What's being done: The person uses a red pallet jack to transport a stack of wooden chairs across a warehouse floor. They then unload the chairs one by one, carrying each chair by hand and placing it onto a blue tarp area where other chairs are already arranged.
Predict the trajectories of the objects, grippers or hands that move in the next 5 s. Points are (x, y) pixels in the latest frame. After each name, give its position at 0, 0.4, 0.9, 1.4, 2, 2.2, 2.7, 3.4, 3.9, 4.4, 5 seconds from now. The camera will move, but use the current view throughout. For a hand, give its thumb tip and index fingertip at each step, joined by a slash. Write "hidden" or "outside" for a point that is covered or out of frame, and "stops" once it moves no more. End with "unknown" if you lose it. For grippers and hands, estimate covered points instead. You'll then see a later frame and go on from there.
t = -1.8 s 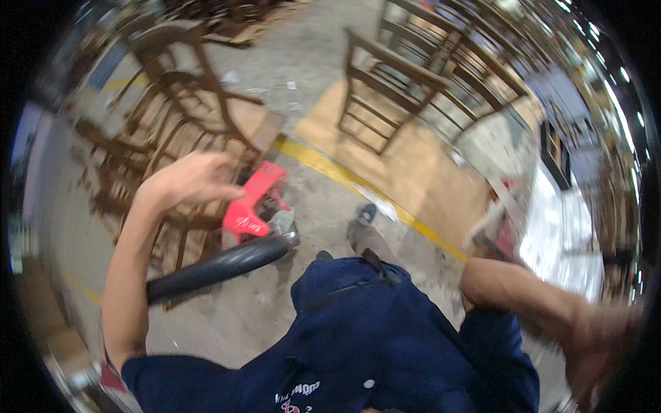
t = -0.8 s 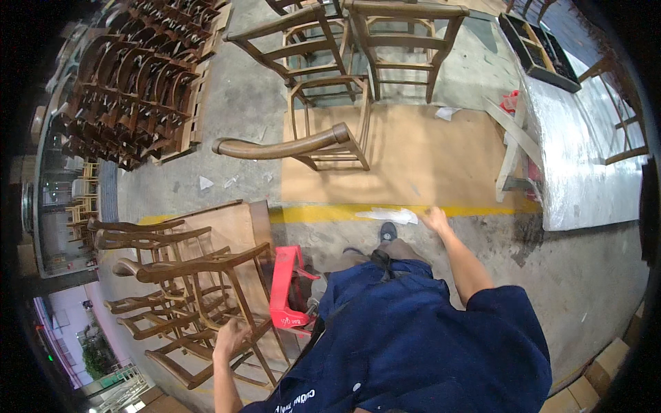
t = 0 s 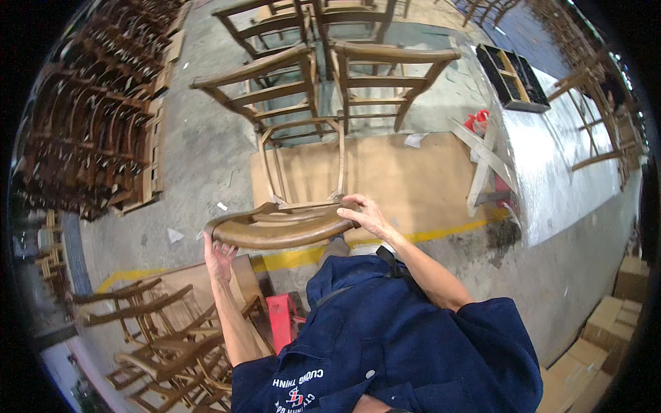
wooden ladder-back chair frame: (294, 191) (297, 192) (348, 182) (455, 175) (446, 184) stops
wooden ladder-back chair frame: (196, 356) (196, 356) (196, 356) (196, 356) (196, 356) (196, 356) (196, 356) (196, 356) (209, 355) (178, 359) (213, 245)
left hand: (203, 237)/(216, 231) (213, 223)/(220, 217) (276, 217)/(275, 207) (433, 196)/(413, 184) (425, 218)/(410, 208) (360, 249)/(348, 244) (284, 309)/(279, 311) (270, 346)/(276, 331) (245, 331)/(246, 327) (220, 322)/(220, 315) (270, 259)/(281, 255)
right hand: (340, 212)/(345, 201) (343, 204)/(343, 207) (414, 187)/(408, 192) (518, 191)/(504, 192) (478, 230)/(463, 235) (433, 231)/(432, 240) (309, 176)/(315, 172) (156, 362)/(167, 360) (150, 372)/(164, 370) (115, 392)/(131, 375) (156, 268)/(162, 249)

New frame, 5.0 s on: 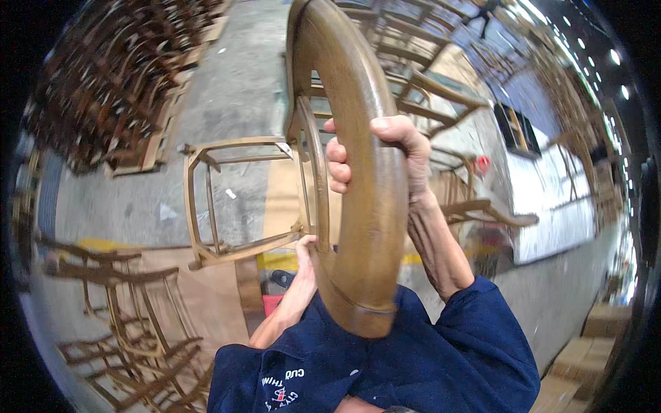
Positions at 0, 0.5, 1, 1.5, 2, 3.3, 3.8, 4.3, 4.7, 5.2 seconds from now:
wooden ladder-back chair frame: (465, 196) (465, 196) (465, 196) (465, 196) (475, 180) (463, 193) stops
wooden ladder-back chair frame: (299, 186) (393, 185) (409, 194) (403, 188) (410, 181) (413, 194) (389, 188) stops
wooden ladder-back chair frame: (129, 299) (129, 299) (129, 299) (129, 299) (129, 299) (129, 299) (129, 299) (129, 299) (109, 318) (133, 323)
left hand: (315, 235)/(327, 234) (389, 204)/(395, 205) (396, 208)/(395, 212) (380, 163)/(389, 173) (391, 162)/(388, 169) (384, 181)/(384, 197) (200, 295)/(204, 295) (86, 294)/(84, 303) (77, 290)/(75, 293) (132, 348)/(125, 346)
right hand: (381, 122)/(336, 129) (454, 182)/(444, 178) (455, 210)/(450, 203) (468, 199)/(458, 203) (508, 186)/(503, 192) (479, 216)/(467, 212) (339, 236)/(345, 240) (208, 257)/(209, 245) (304, 267)/(307, 262) (198, 256)/(196, 249)

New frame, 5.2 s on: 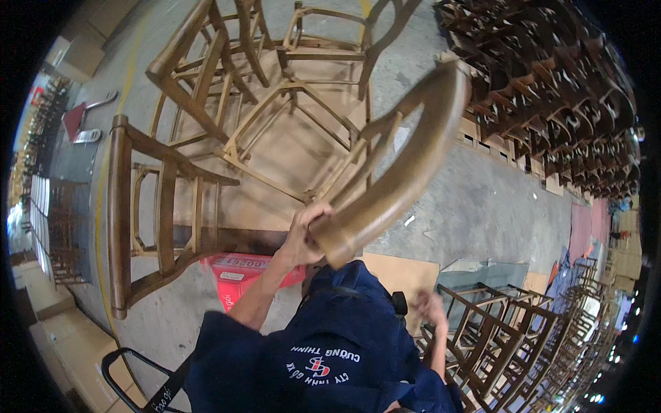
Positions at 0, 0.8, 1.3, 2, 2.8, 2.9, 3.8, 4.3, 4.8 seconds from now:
wooden ladder-back chair frame: (330, 155) (317, 190) (376, 214) (450, 323) (397, 324) (399, 325) (398, 311) stops
left hand: (338, 237)/(336, 214) (228, 245)/(264, 225) (437, 276)/(455, 203) (520, 342)/(506, 341) (454, 327)/(449, 331) (456, 328)/(450, 329) (311, 209)/(300, 204) (444, 203)/(439, 202) (451, 164)/(442, 165)
right hand: (415, 299)/(419, 291) (510, 134)/(459, 122) (571, 319)/(563, 301) outside (430, 410)/(426, 405) (431, 410)/(427, 405) (448, 325)/(445, 324) (531, 247)/(532, 248) (526, 187)/(525, 186)

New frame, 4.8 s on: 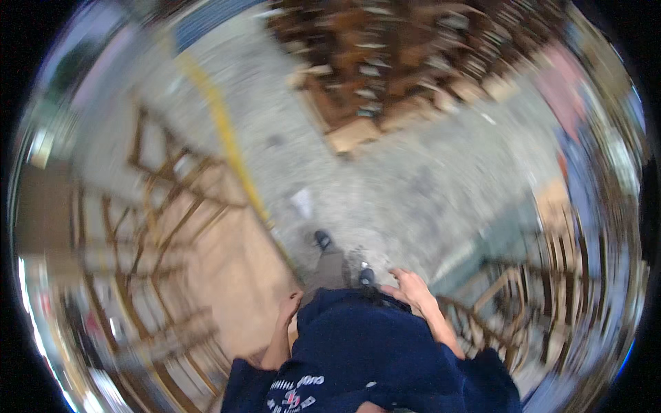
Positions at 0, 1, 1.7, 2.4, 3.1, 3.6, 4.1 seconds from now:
wooden ladder-back chair frame: (181, 176) (181, 176) (181, 164) (156, 226) (333, 218) (440, 203) (484, 181)
left hand: (300, 294)/(298, 293) (149, 178)/(135, 189) (129, 173)/(129, 176) (121, 170)/(118, 187) (370, 65)/(369, 71) (488, 84)/(484, 81) (530, 91)/(526, 88)
right hand: (384, 288)/(392, 272) (162, 142)/(162, 139) (130, 122)/(132, 122) (91, 176)/(93, 177) (257, 224)/(251, 226) (497, 240)/(490, 244) (560, 207)/(555, 211)

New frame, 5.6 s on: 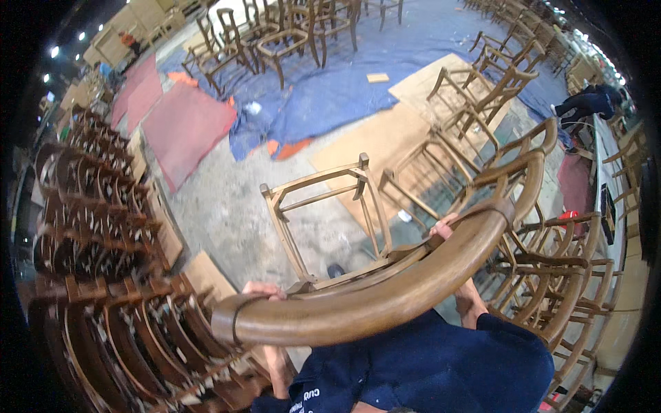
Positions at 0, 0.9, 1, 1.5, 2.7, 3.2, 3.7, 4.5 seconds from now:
wooden ladder-back chair frame: (351, 253) (341, 65) (347, 59) (372, 37) (344, 12) (274, 20) (227, 37) (231, 34)
left hand: (275, 293)/(268, 288) (309, 18)/(305, 22) (318, 12)/(313, 16) (347, 2)/(344, 3) outside (261, 16)/(258, 19) (226, 21)/(224, 24) (247, 21)/(241, 21)
right hand: (438, 219)/(441, 226) (405, 58)/(404, 60) (406, 56)/(406, 58) (409, 30)/(409, 32) (393, 5)/(394, 5) outside (220, 10)/(222, 11) (233, 10)/(233, 15)

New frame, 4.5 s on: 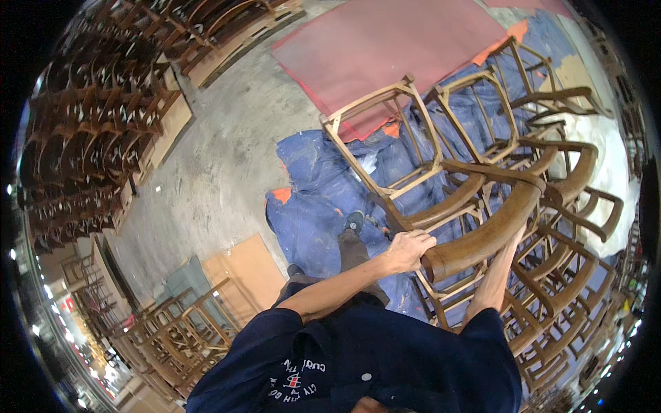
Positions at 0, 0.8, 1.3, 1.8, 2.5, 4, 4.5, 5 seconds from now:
wooden ladder-back chair frame: (434, 186) (419, 201) (377, 184) (377, 184) hidden hidden hidden hidden
left hand: (419, 257)/(430, 242) (316, 253)/(315, 236) (215, 271)/(214, 269) (192, 276)/(198, 278) (171, 262)/(176, 259) (112, 292)/(114, 290) (102, 301)/(103, 301) (107, 307)/(109, 307)
right hand: (530, 208)/(521, 197) (492, 252)/(499, 248) (404, 237)/(429, 246) (239, 160)/(250, 158) (108, 230)/(107, 224) (95, 255)/(96, 252) (95, 262)/(96, 260) (80, 270)/(80, 267)

